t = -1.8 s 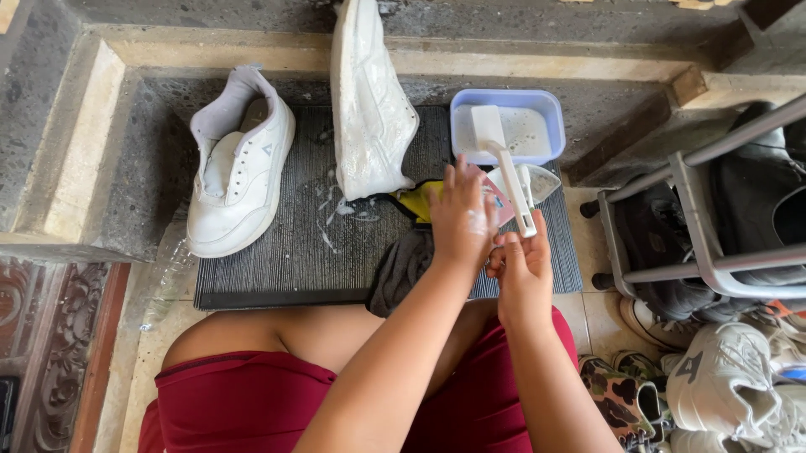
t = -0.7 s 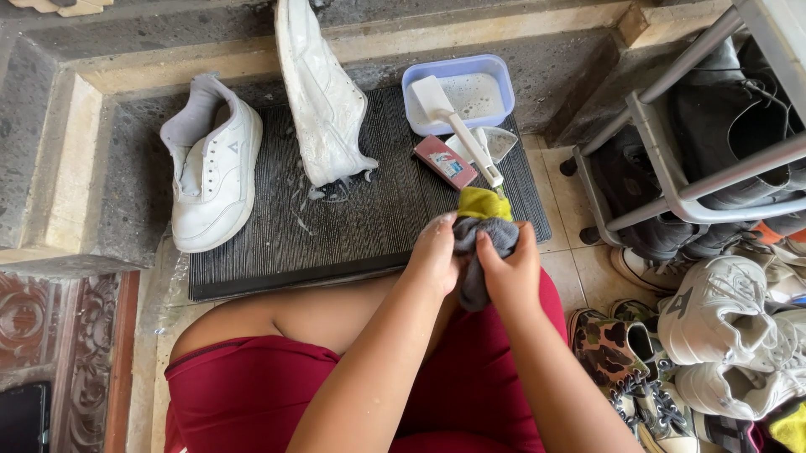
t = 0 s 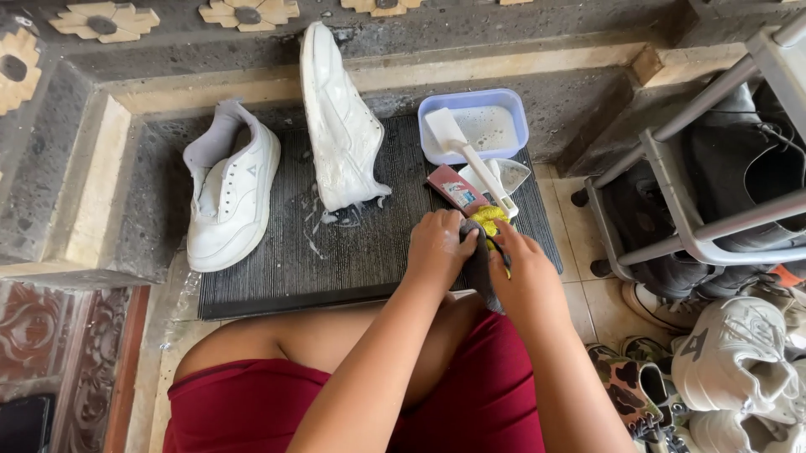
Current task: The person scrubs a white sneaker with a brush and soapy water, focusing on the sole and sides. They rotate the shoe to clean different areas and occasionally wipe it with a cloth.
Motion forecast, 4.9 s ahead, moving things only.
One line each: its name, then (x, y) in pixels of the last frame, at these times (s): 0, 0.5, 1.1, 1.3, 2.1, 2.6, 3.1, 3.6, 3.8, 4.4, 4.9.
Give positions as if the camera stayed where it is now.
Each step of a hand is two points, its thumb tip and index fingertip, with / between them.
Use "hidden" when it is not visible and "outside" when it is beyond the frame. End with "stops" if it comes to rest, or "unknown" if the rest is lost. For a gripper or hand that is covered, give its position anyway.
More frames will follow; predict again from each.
soapy white sneaker: (340, 123) (340, 123) (340, 123) (340, 123) (361, 124) (342, 131) (346, 129) (401, 153) (402, 158) (408, 129) (398, 105)
white long-handled scrub brush: (472, 157) (471, 170) (497, 153) (504, 135) (404, 76) (413, 92) (443, 164) (463, 186) (464, 195) (456, 209) (422, 219)
grey and yellow cloth: (485, 245) (502, 254) stops
left hand: (476, 233)/(457, 223) (470, 208)/(468, 188) (466, 216)/(454, 194) (422, 199)/(376, 180) (418, 192)/(360, 169) (373, 198)/(330, 168) (366, 102)/(345, 72) (400, 81)/(422, 99) (408, 81)/(433, 80) (399, 56)/(421, 73) (368, 72)/(362, 27)
right hand: (496, 258)/(497, 221) (496, 225)/(508, 190) (513, 208)/(516, 185) (530, 194)/(527, 174) (442, 141)/(438, 110) (446, 154)/(443, 122) (469, 222)/(465, 195) (476, 251)/(480, 219) (469, 281)/(483, 247) (474, 296)/(479, 268) (447, 290)/(439, 252)

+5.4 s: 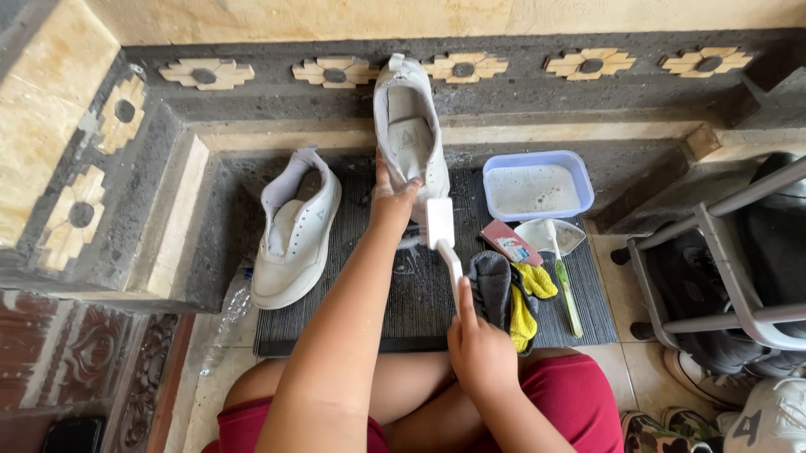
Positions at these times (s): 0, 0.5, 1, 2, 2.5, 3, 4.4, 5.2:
white long-handled scrub brush: (448, 255) (421, 247) (428, 233) (471, 211) (455, 207) (463, 185) (468, 183) (472, 173)
left hand: (415, 181)/(382, 155) (418, 244)/(376, 191) (429, 227)/(370, 187) (417, 234)/(391, 197) (424, 230)/(397, 193) (420, 229)/(395, 191) (427, 226)/(400, 190) (426, 240)/(401, 207)
right hand: (456, 323)/(465, 283) (441, 317)/(443, 279) (453, 306)/(444, 269) (475, 271)/(467, 251) (449, 258)/(439, 241) (466, 241)/(456, 220) (474, 225)/(469, 209) (478, 219)/(481, 203)

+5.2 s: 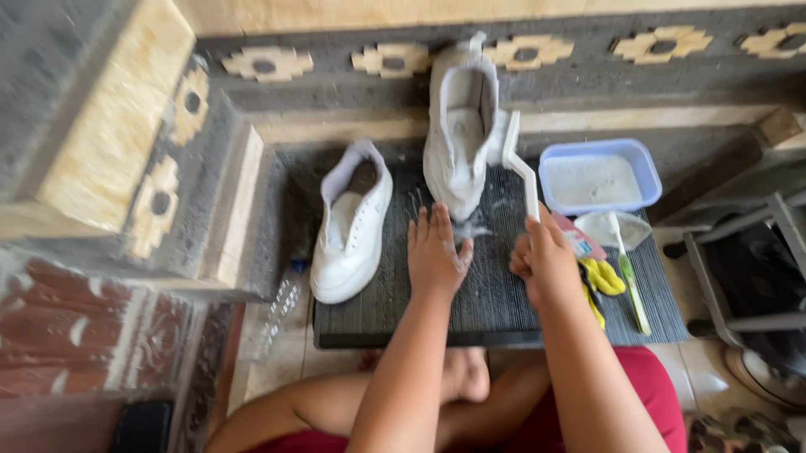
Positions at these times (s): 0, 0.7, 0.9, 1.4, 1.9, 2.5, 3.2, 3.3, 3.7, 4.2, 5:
white long-handled scrub brush: (523, 170) (513, 245) (499, 238) (458, 244) (441, 205) (430, 145) (434, 224) (446, 229) (576, 218) (580, 225) (571, 211)
grey and yellow cloth: (594, 279) (594, 279) (594, 279) (594, 279) (594, 279) (594, 279) (594, 279) (594, 279) (594, 279) (558, 297) (593, 277)
left hand: (469, 240)/(442, 205) (463, 239)/(444, 207) (448, 249)/(438, 217) (451, 263)/(445, 241) (443, 262)/(438, 240) (445, 266)/(441, 244) (444, 264)/(438, 245) (442, 264)/(438, 244) (447, 261)/(456, 236) (541, 262)/(545, 245) (545, 256)/(536, 264)
right hand: (531, 218)/(530, 201) (524, 296)/(529, 277) (519, 305)/(524, 272) (494, 299)/(484, 270) (479, 241)/(461, 210) (467, 201)/(456, 161) (472, 270)/(462, 235) (487, 283)/(479, 248) (577, 291)/(597, 260) (552, 281)/(575, 262) (567, 272)/(569, 242)

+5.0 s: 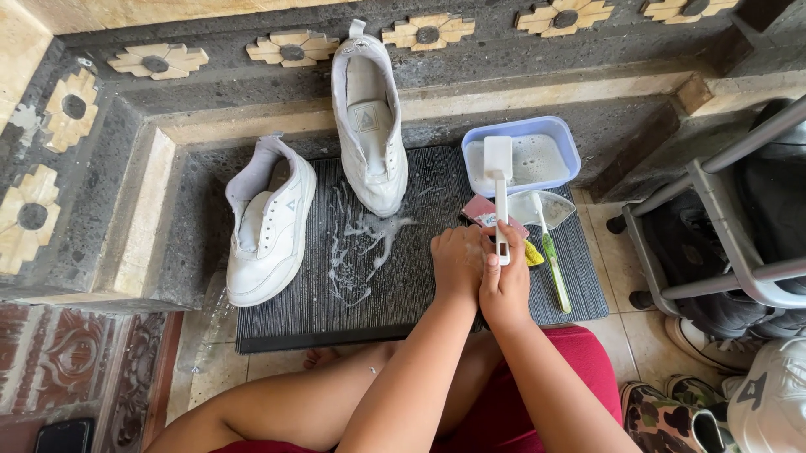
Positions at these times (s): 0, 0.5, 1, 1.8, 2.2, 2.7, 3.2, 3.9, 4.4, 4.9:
soapy white sneaker: (369, 126) (369, 126) (369, 126) (371, 120) (378, 117) (384, 112) (378, 119) (384, 123) (384, 116) (392, 113)
white long-handled scrub brush: (500, 193) (508, 192) (508, 192) (511, 194) (501, 152) (457, 92) (447, 203) (445, 153) (433, 219) (431, 225)
grey and yellow cloth: (523, 257) (490, 280) (485, 288) (493, 260) stops
left hand: (487, 239)/(479, 247) (485, 245)/(484, 256) (481, 234)/(476, 227) (409, 187)/(335, 176) (397, 153)/(344, 150) (382, 166)/(356, 153) (377, 175)/(357, 161) (419, 206)/(354, 176) (412, 198)/(353, 172) (412, 214)/(358, 170)
right hand: (499, 254)/(503, 223) (527, 256)/(520, 225) (506, 250)/(512, 219) (522, 243)/(518, 215) (509, 213)/(512, 191) (475, 139)/(468, 118) (457, 259)/(462, 230) (450, 197)/(456, 171) (440, 271)/(445, 243) (430, 280)/(446, 250)

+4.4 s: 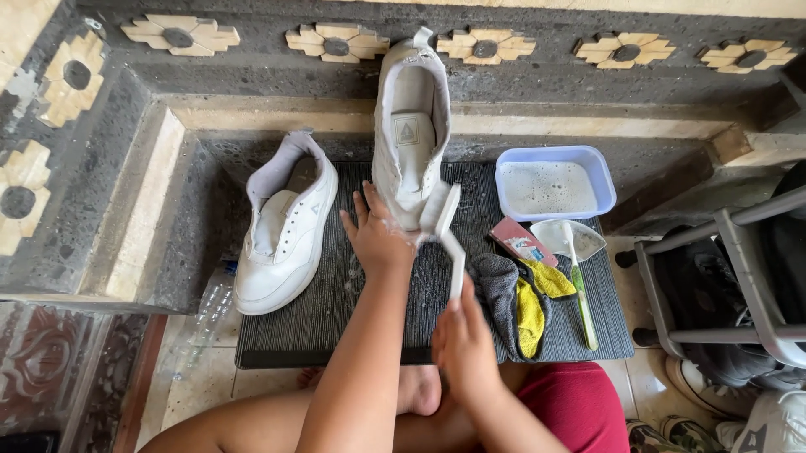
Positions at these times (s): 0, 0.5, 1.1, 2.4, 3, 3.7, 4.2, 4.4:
soapy white sneaker: (411, 132) (417, 128) (415, 133) (410, 143) (410, 137) (411, 135) (428, 138) (439, 137)
white long-handled scrub brush: (452, 247) (448, 253) (456, 253) (384, 252) (429, 264) (500, 242) (494, 242) (494, 240)
left hand: (426, 218)/(368, 185) (422, 234)/(371, 182) (424, 236)/(371, 191) (404, 235)/(371, 197) (413, 244)/(372, 199) (430, 225)/(344, 189) (421, 226)/(370, 202) (417, 228)/(378, 206)
right hand: (456, 304)/(461, 274) (444, 312)/(460, 280) (458, 309)/(467, 275) (408, 315)/(402, 275) (458, 316)/(454, 282) (513, 297)/(518, 262) (500, 299)/(508, 262) (501, 298)/(508, 261)

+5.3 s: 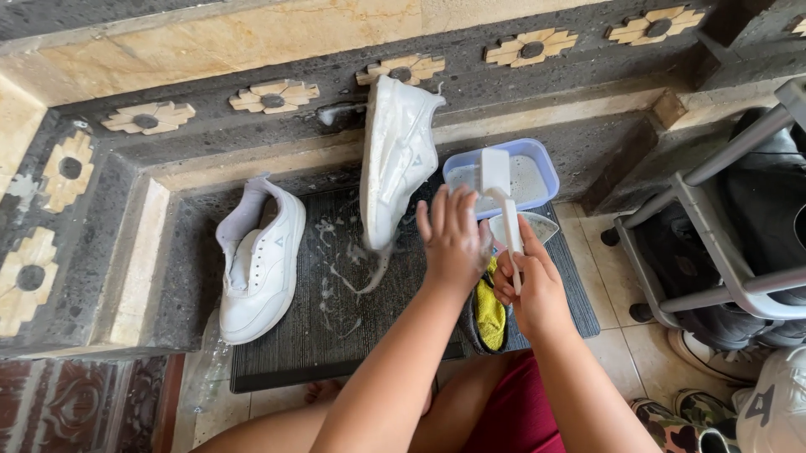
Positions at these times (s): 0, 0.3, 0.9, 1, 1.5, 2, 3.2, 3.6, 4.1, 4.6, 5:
white long-handled scrub brush: (508, 209) (511, 216) (520, 189) (505, 171) (426, 242) (416, 153) (420, 167) (408, 147) (404, 257) (392, 195) (405, 247)
left hand: (482, 221)/(474, 200) (499, 228)/(491, 204) (439, 234)/(430, 216) (412, 239)/(395, 222) (402, 251)/(379, 224) (399, 243)/(377, 218) (417, 250)/(372, 225) (410, 246)/(371, 225) stops
right hand: (517, 261)/(517, 217) (520, 253)/(521, 218) (520, 239)/(529, 197) (504, 238)/(515, 186) (429, 316)/(444, 268) (428, 232)/(437, 179) (429, 243)/(443, 202) (433, 216)/(436, 147) (414, 322)/(425, 276) (410, 264)/(409, 210) (416, 302)/(421, 254)

